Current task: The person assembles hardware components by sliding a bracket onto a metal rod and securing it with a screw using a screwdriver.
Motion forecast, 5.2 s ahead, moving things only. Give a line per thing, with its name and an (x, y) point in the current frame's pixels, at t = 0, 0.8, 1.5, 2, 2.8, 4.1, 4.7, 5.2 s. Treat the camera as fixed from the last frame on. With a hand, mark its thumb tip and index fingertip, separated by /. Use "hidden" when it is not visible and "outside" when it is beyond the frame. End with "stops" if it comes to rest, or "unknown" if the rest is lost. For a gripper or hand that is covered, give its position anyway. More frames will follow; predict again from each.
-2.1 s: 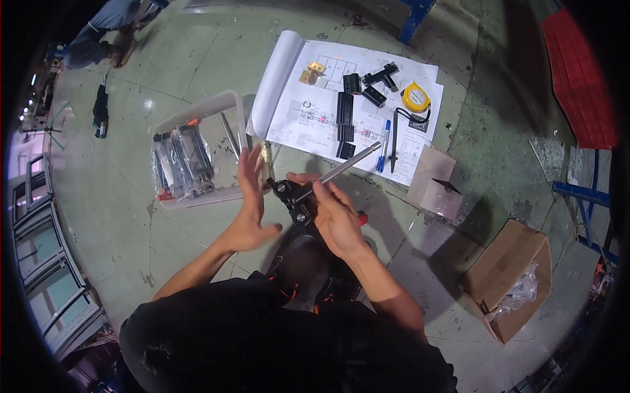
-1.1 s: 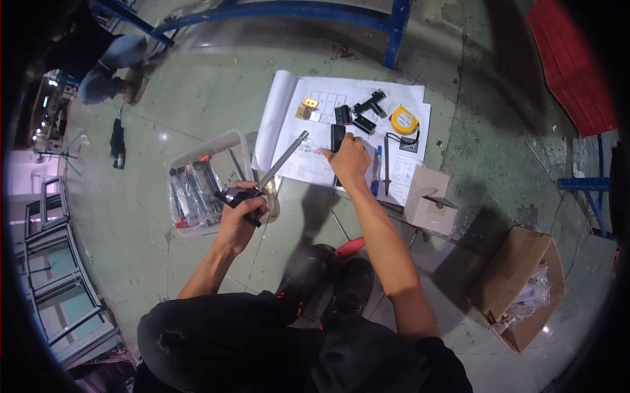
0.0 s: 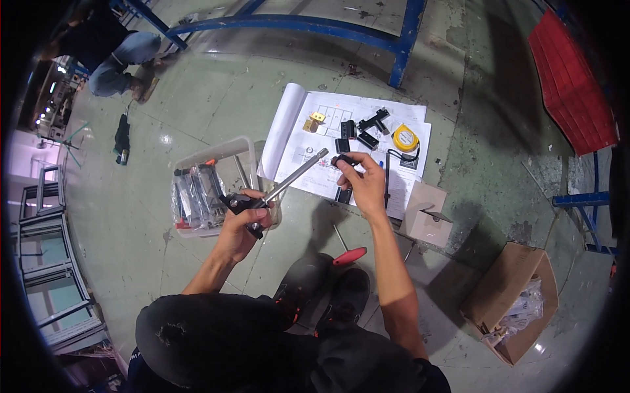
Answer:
metal rod with black roller bracket: (266, 197) (179, 78) (183, 105) (218, 55) (253, 39) (253, 29) (245, 36) (236, 46)
black hinge leaf: (344, 160) outside outside (255, 41) (315, 6) outside outside outside
left hand: (262, 213)/(261, 198) (147, 127)/(162, 92) (198, 120)/(178, 92) (220, 74)/(216, 61) (166, 55)/(225, 39) (164, 52)/(253, 41) (122, 60)/(256, 22) (140, 43)/outside
right hand: (339, 167)/(343, 158) outside outside (272, 34)/(256, 34) (282, 44)/(286, 5) (298, 35)/outside (321, 33)/outside (320, 44)/outside

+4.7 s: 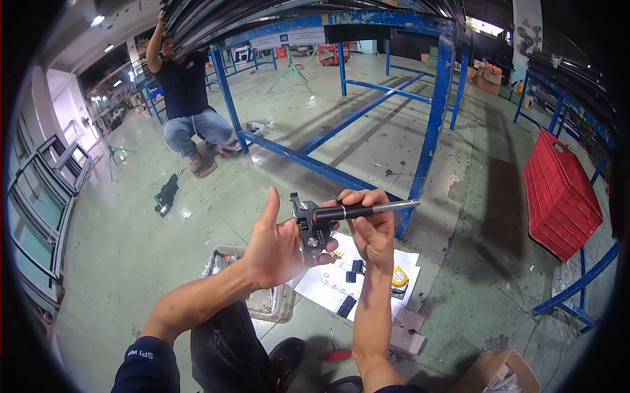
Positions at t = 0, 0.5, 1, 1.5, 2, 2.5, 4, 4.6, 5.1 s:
metal rod with black roller bracket: (333, 213) (330, 217) (328, 219) (329, 220) (328, 221) (326, 221) (319, 231) (320, 232) (317, 241)
black hinge leaf: (358, 210) (355, 214) (352, 216) (353, 217) (352, 218) (351, 217) (340, 226) (341, 228) (336, 236)
left hand: (271, 187)/(336, 206) (288, 190)/(331, 194) (281, 187)/(331, 197) (281, 188)/(333, 198) (281, 187)/(331, 198) (278, 184)/(330, 198) (237, 193)/(316, 189) (249, 203)/(320, 193) (294, 272)/(325, 217)
right hand: (359, 222)/(365, 203) (358, 227)/(363, 205) (352, 230)/(360, 210) (353, 230)/(361, 210) (351, 231)/(359, 211) (351, 230)/(358, 209) (345, 234)/(341, 210) (344, 233)/(342, 210) (339, 234)/(338, 212)

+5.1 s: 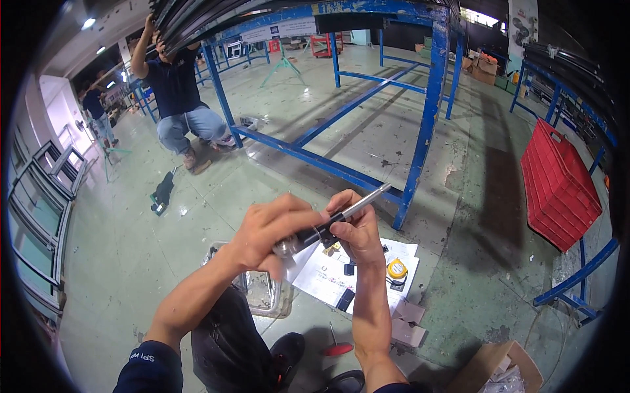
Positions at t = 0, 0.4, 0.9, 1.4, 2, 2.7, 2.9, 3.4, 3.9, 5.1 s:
metal rod with black roller bracket: (311, 236) (308, 219) (304, 214) (298, 217) (284, 284) (287, 302) (293, 305) (293, 310) (296, 311) (289, 301)
black hinge leaf: (331, 230) (331, 215) (321, 213) (322, 205) (281, 287) (295, 304) (300, 307) (300, 313) (303, 314) (297, 305)
black hinge leaf: hidden hidden hidden (351, 269) (370, 267) (372, 278) (372, 290) (360, 302) (355, 305) (355, 299)
left hand: (288, 269)/(319, 210) (323, 245)/(317, 192) (304, 210)/(311, 209) (297, 200)/(308, 205) (270, 286)/(279, 283) (281, 302)/(290, 298) (286, 306)/(294, 301) (287, 311)/(295, 305) (290, 313)/(297, 306) (286, 303)/(292, 298)
right hand: (334, 228)/(332, 205) (334, 215)/(330, 197) (334, 200)/(313, 197) (350, 210)/(336, 218) (373, 274)/(380, 268) (365, 278)/(369, 273) (364, 285)/(367, 287) (364, 294)/(358, 296) (362, 295)/(354, 298) (355, 288)/(350, 292)

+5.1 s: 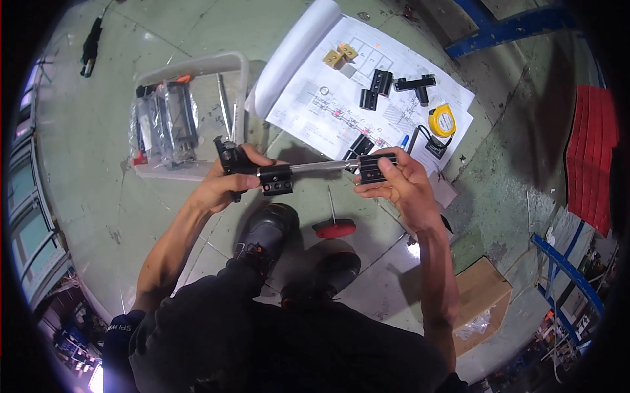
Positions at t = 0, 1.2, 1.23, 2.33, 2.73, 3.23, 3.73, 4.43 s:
metal rod with black roller bracket: (260, 173) (262, 212) (262, 215) (262, 261) (259, 272) (264, 280) (276, 272) (281, 299)
black hinge leaf: (276, 180) (274, 221) (276, 224) (271, 270) (265, 280) (270, 289) (289, 281) (301, 309)
black hinge leaf: (376, 168) (390, 220) (389, 222) (377, 253) (369, 280) (356, 298) (349, 266) (374, 303)
left hand: (254, 182)/(265, 162) (252, 224)/(265, 200) (254, 226)/(266, 202) (254, 264)/(258, 252) (248, 275)/(255, 263) (255, 276)/(261, 267) (270, 280)/(278, 268) (281, 312)/(292, 301)
right hand: (384, 158)/(371, 158) (374, 231)/(366, 225) (372, 232)/(366, 228) (362, 254)/(376, 261) (358, 278)/(368, 286) (342, 296)/(354, 299) (357, 273)/(344, 271) (367, 302)/(370, 306)

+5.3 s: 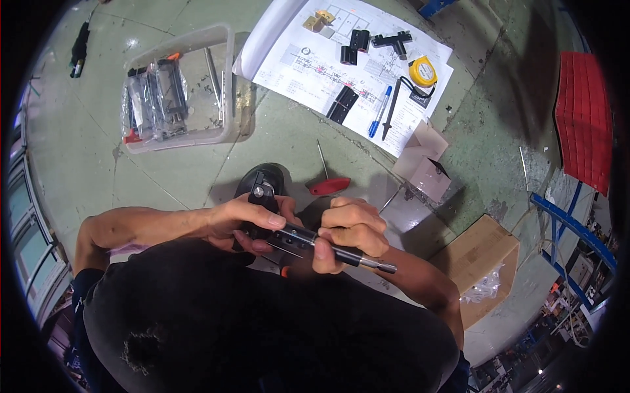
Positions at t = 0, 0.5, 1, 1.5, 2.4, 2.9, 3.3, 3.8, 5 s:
metal rod with black roller bracket: (290, 234) (265, 190) (269, 172) (265, 166) (248, 245) (241, 178) (225, 136) (231, 136) (211, 90)
black hinge leaf: (293, 241) (287, 197) (281, 181) (287, 173) (265, 256) (240, 189) (216, 147) (223, 147) hidden
black hinge leaf: (343, 253) (324, 167) (316, 148) (316, 147) (379, 169) (415, 183) (438, 196) (426, 167) (372, 83)
left hand: (278, 219)/(286, 226) (272, 207)/(273, 186) (254, 160)/(270, 162) (237, 132)/(271, 158) (246, 255)/(254, 240) (215, 182)/(227, 165) (195, 142)/(207, 133) (202, 143)/(212, 132) (196, 96)/(208, 86)
right hand: (309, 243)/(326, 233) (294, 171)/(293, 180) (288, 158)/(293, 153) (323, 157)/(293, 151) (308, 281)/(316, 263) (396, 188)/(400, 183) (407, 174)/(426, 175) (400, 138)/(409, 139) (312, 89)/(325, 73)

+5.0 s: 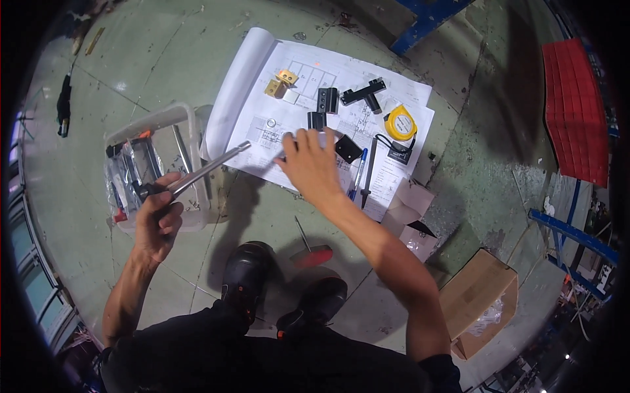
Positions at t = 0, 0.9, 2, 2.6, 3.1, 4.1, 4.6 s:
metal rod with black roller bracket: (179, 186) (200, 209) (223, 221) (248, 238) (250, 241) (183, 256) (201, 243)
black hinge leaf: (317, 121) (321, 127) (349, 211) (354, 266) (357, 266) (316, 128) (317, 123)
left hand: (165, 197)/(176, 179) (171, 220)/(183, 202) (202, 214)/(216, 214) (225, 229)/(237, 231) (227, 231)/(238, 233) (167, 259)/(179, 257) (176, 242)/(190, 228)
right hand: (283, 162)/(295, 143) (325, 140)/(325, 116) (331, 190)/(330, 174) (361, 232)/(349, 216) (367, 232)/(355, 212) (319, 135)/(312, 115) (309, 166)/(328, 151)

